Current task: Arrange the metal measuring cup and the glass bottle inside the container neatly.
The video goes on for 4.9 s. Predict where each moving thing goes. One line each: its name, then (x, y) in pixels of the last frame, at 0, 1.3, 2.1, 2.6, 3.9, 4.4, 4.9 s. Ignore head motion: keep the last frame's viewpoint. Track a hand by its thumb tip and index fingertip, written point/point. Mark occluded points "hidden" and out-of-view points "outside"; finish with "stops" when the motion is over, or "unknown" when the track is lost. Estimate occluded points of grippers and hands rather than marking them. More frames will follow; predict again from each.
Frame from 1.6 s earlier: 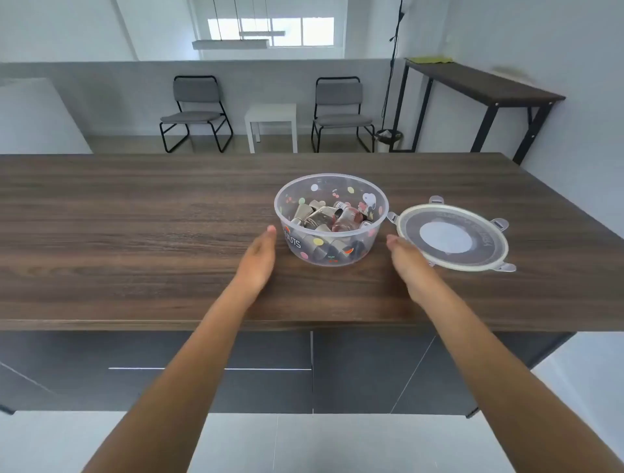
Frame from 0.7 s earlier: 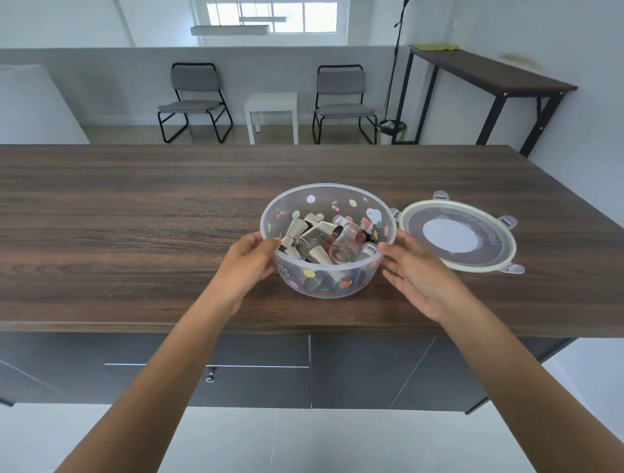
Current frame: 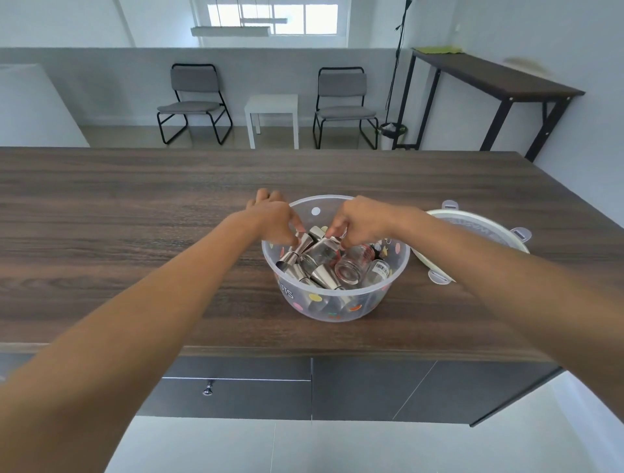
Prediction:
steel measuring jigger: (326, 239) (323, 222) (331, 220) stops
steel measuring jigger: (296, 251) (294, 226) (307, 224) stops
steel measuring jigger: (300, 278) (300, 278) (300, 278) (309, 278) (291, 227) (293, 241) hidden
steel measuring jigger: (331, 284) (331, 284) (332, 281) (335, 274) (361, 225) (351, 228) (291, 245)
left hand: (300, 242)/(307, 228) (298, 226)/(295, 218) (311, 236)/(308, 217) (306, 280)/(310, 283) (292, 234)/(288, 209) (297, 237)/(288, 202) (234, 202)/(274, 234)
right hand: (344, 245)/(326, 237) (337, 212)/(337, 221) (339, 289)/(352, 285) (341, 284)/(356, 277) (357, 224)/(356, 202) (346, 234)/(346, 211) (291, 260)/(269, 242)

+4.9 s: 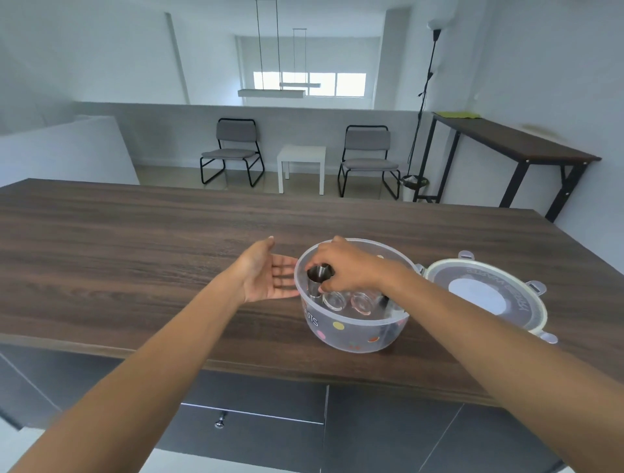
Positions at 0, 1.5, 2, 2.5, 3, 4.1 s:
shot glass with red markings: (365, 299) (377, 295) (371, 287) (370, 281) (381, 292) (381, 292)
left hand: (274, 239)/(304, 268) (346, 295)/(349, 284) (333, 291)/(328, 297) (326, 289)/(323, 297) (329, 280)/(324, 282) (396, 331)/(391, 330)
right hand: (317, 292)/(299, 275) (373, 300)/(377, 286) (367, 281)/(358, 281) (358, 278)/(352, 267) (410, 274)/(397, 275) (385, 284)/(391, 283)

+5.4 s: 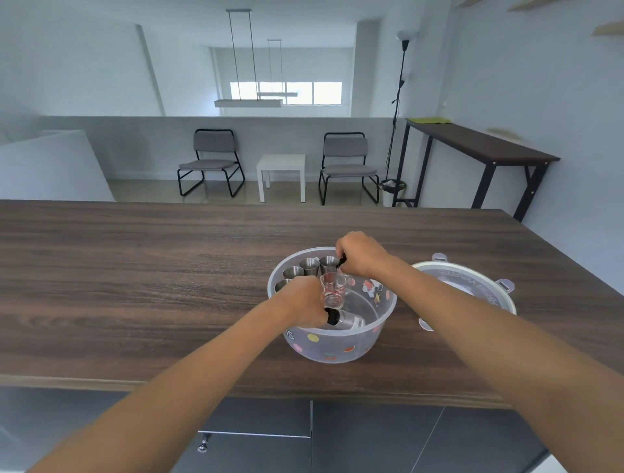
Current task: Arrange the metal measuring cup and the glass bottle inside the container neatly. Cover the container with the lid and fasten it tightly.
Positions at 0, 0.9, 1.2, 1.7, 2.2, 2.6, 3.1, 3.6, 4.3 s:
clear plastic container with fruit print: (332, 306) (326, 314) (321, 317) (315, 320) stops
round clear lid with clips: (462, 295) (462, 295) (462, 295) (462, 295) (462, 295) (462, 295) (457, 298) (454, 299) (474, 245)
shot glass with red markings: (332, 291) (332, 291) (332, 291) (332, 291) (328, 313) (325, 309) (332, 298) (332, 298) hidden
glass dropper bottle with black cap: (345, 272) (356, 283) (356, 283) (356, 283) (356, 283) (356, 283) (356, 283) (356, 283) hidden
glass dropper bottle with black cap: (343, 319) (346, 293) (352, 293) (356, 303) (355, 304) (355, 304) (355, 304) (355, 304) hidden
left hand: (326, 310)/(313, 317) (336, 275)/(345, 271) (348, 275)/(354, 271) (359, 286)/(359, 282) (296, 303)/(296, 295) (292, 294)/(295, 293) (435, 272)/(435, 279) (436, 286)/(418, 286) (419, 205)/(417, 222)
right hand: (349, 265)/(344, 261) (373, 288)/(366, 292) (378, 294)/(371, 295) (374, 304)/(369, 305) (340, 296)/(332, 286) (334, 298)/(332, 296) (473, 287)/(475, 276) (517, 319)/(517, 317) (562, 252)/(532, 244)

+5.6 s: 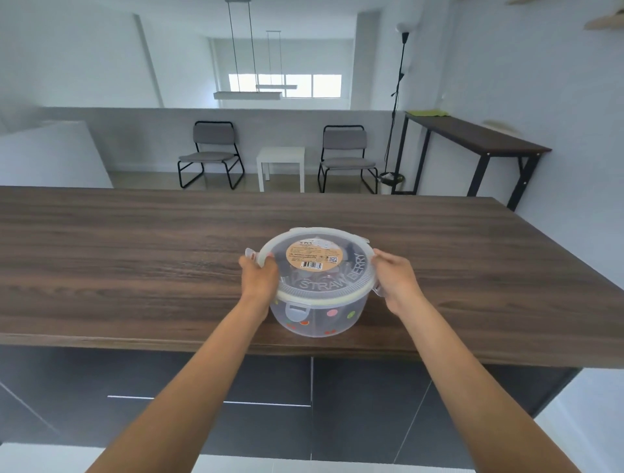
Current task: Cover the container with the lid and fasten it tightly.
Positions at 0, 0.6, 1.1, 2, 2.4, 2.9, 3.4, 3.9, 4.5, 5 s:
left hand: (268, 257)/(253, 256) (302, 239)/(292, 215) (314, 256)/(313, 237) (314, 255)/(312, 236) (310, 255)/(311, 237) (306, 222)/(302, 237) (302, 246)/(303, 230) (296, 250)/(298, 234) (282, 253)/(273, 228) (279, 253)/(272, 229)
right hand: (372, 259)/(367, 250) (351, 262)/(377, 249) (356, 268)/(383, 249) (359, 242)/(354, 235) (339, 274)/(324, 254) (342, 272)/(324, 259) (347, 267)/(329, 253) (312, 300)/(321, 254) (311, 301)/(330, 268) (313, 292)/(326, 268)

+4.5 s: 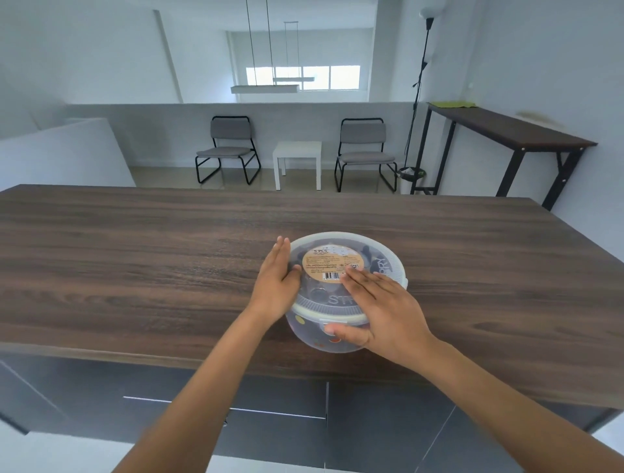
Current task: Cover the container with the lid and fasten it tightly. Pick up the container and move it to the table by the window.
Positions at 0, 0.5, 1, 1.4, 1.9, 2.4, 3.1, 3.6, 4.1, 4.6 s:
clear plastic container with fruit print: (340, 297) (340, 297) (340, 297) (341, 301) (188, 340) hidden hidden hidden hidden hidden
round clear lid with clips: (342, 275) (342, 275) (338, 275) (337, 273) (193, 297) hidden hidden hidden hidden hidden
left hand: (296, 265)/(288, 236) (293, 266)/(286, 237) (302, 267)/(304, 247) (303, 274)/(308, 275) (127, 321)/(140, 315) unknown
right hand: (329, 324)/(350, 283) (331, 315)/(345, 283) (358, 281)/(393, 246) (352, 284)/(371, 275) (204, 308)/(214, 293) unknown

